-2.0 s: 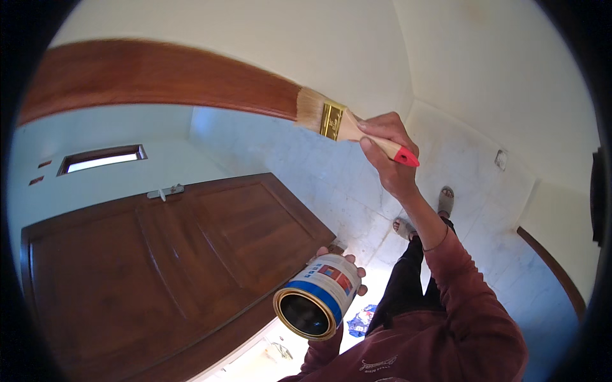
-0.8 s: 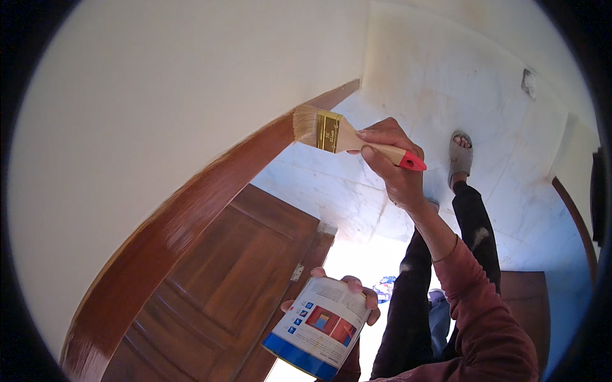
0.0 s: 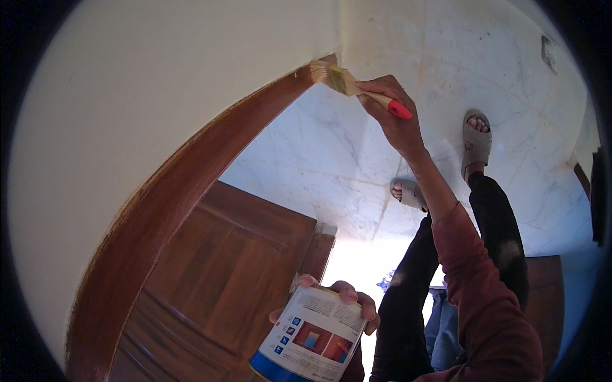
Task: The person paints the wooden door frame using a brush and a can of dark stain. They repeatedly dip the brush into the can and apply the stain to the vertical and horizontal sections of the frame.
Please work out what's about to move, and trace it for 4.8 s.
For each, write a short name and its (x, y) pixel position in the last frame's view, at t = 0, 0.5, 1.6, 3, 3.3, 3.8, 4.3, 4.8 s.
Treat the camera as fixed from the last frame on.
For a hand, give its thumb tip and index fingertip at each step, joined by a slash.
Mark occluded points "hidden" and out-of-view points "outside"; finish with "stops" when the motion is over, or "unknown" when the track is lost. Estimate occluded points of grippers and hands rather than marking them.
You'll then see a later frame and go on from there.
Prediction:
wooden paintbrush with red tip: (358, 88) (347, 98) (312, 148) (290, 118) (337, 89) (336, 73) (191, 118) hidden
blue and white stain can: hidden hidden (308, 334) (311, 331) (316, 327) (341, 334) (351, 334) (337, 328)
right hand: (364, 99)/(361, 86) (348, 110)/(349, 94) (319, 170)/(309, 155) (311, 149)/(304, 128) (347, 101)/(344, 89) (347, 81)/(344, 68) (215, 169)/(209, 79) unknown

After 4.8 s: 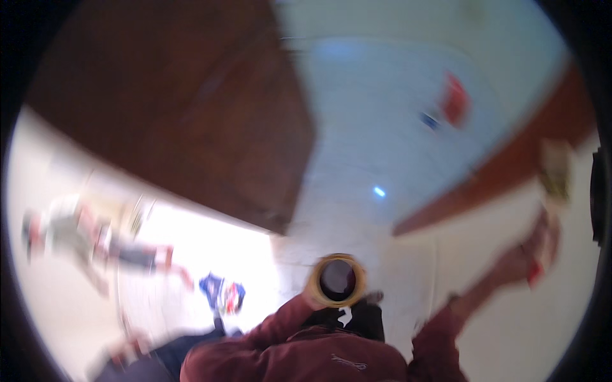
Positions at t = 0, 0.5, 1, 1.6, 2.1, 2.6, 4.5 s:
wooden paintbrush with red tip: (552, 208) (459, 229) (422, 220) (348, 336) (357, 336) (419, 293) hidden
blue and white stain can: (337, 281) (347, 288) (328, 307) (327, 306) (345, 305) (367, 293) (443, 171)
left hand: (326, 266)/(350, 260) (317, 282)/(345, 278) (292, 313)/(317, 296) (289, 311)/(320, 291) (306, 305)/(337, 290) (345, 286)/(379, 282) (424, 155)/(441, 175)
right hand: (541, 225)/(542, 211) (464, 238)/(467, 218) (458, 225)/(444, 207) (346, 334)/(350, 328) (351, 336)/(361, 325) (448, 289)/(441, 282) unknown

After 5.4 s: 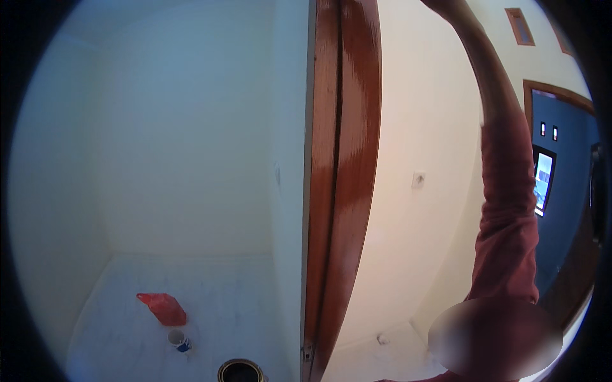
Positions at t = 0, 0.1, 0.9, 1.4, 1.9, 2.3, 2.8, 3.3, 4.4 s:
wooden paintbrush with red tip: hidden hidden hidden (326, 311) (425, 210) (327, 326) (308, 343) (310, 333) (303, 359)
blue and white stain can: (241, 372) (237, 377) outside outside outside outside outside outside outside
left hand: outside/(238, 378) outside/(235, 381) outside/(240, 381) outside outside outside outside outside outside

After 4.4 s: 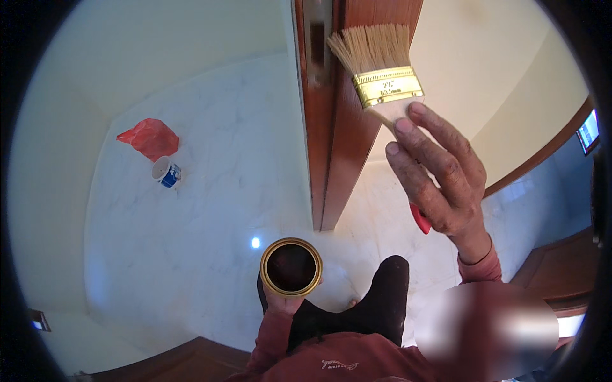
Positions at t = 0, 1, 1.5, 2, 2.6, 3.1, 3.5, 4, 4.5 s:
wooden paintbrush with red tip: (396, 117) (359, 205) (376, 252) (342, 255) (374, 220) (349, 198) (331, 231) (340, 216) (327, 238)
blue and white stain can: (291, 268) (314, 262) (328, 255) (330, 255) (331, 235) (292, 263) (273, 274) (273, 280) (273, 291)
left hand: (264, 263)/(294, 249) (291, 257)/(315, 247) (298, 252)/(324, 242) (299, 251)/(324, 241) (296, 236)/(323, 222) (268, 267)/(288, 252) (254, 279)/(273, 262) (256, 283)/(274, 266) (257, 288)/(276, 274)
right hand: (402, 156)/(399, 148) (365, 221)/(357, 215) (387, 250)/(387, 243) (344, 251)/(347, 249) (386, 235)/(390, 223) (350, 215)/(346, 213) (336, 240)/(332, 234) (341, 227)/(339, 227) (332, 246)/(327, 241)

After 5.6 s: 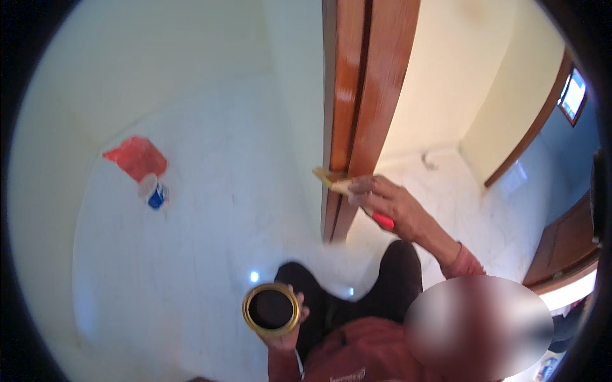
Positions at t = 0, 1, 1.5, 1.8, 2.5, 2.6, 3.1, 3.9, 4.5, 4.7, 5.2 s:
wooden paintbrush with red tip: (352, 194) (415, 48) (424, 84) (400, 132) (362, 197) (353, 215) (339, 250) (345, 238) (340, 233) (355, 236) (353, 194)
left hand: (250, 311)/(272, 290) (252, 311)/(280, 289) (253, 306)/(281, 289) (256, 303)/(284, 289) (259, 305)/(284, 287) (258, 307)/(280, 288) (261, 310)/(271, 285) (260, 305)/(279, 284) (269, 300)/(283, 280) (266, 302)/(283, 281) (268, 296)/(289, 276)
right hand: (364, 209)/(354, 202) (424, 92)/(417, 74) (437, 102)/(433, 91) unknown

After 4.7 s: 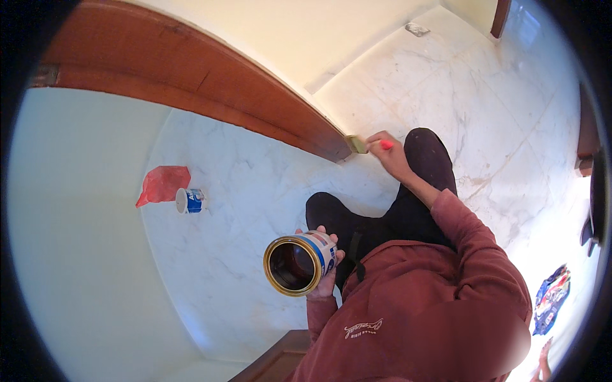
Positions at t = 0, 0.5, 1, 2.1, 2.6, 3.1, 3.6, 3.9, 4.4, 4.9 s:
wooden paintbrush with red tip: (367, 145) (325, 112) (356, 149) (314, 101) outside (290, 38) (222, 25) (175, 24) (213, 37) (249, 52)
blue and white stain can: (299, 263) (297, 260) (295, 259) (300, 259) (303, 256) (313, 250) (318, 234) (320, 237) (322, 240) (325, 244)
left hand: (288, 258)/(299, 231) (285, 253)/(301, 225) (283, 245)/(301, 216) (290, 243)/(307, 216) (290, 248)/(304, 217) (302, 249)/(308, 220) (297, 241)/(312, 215) unknown
right hand: (368, 148)/(367, 143) (342, 104)/(335, 102) (362, 142)/(360, 141) (323, 101)/(318, 98) unknown

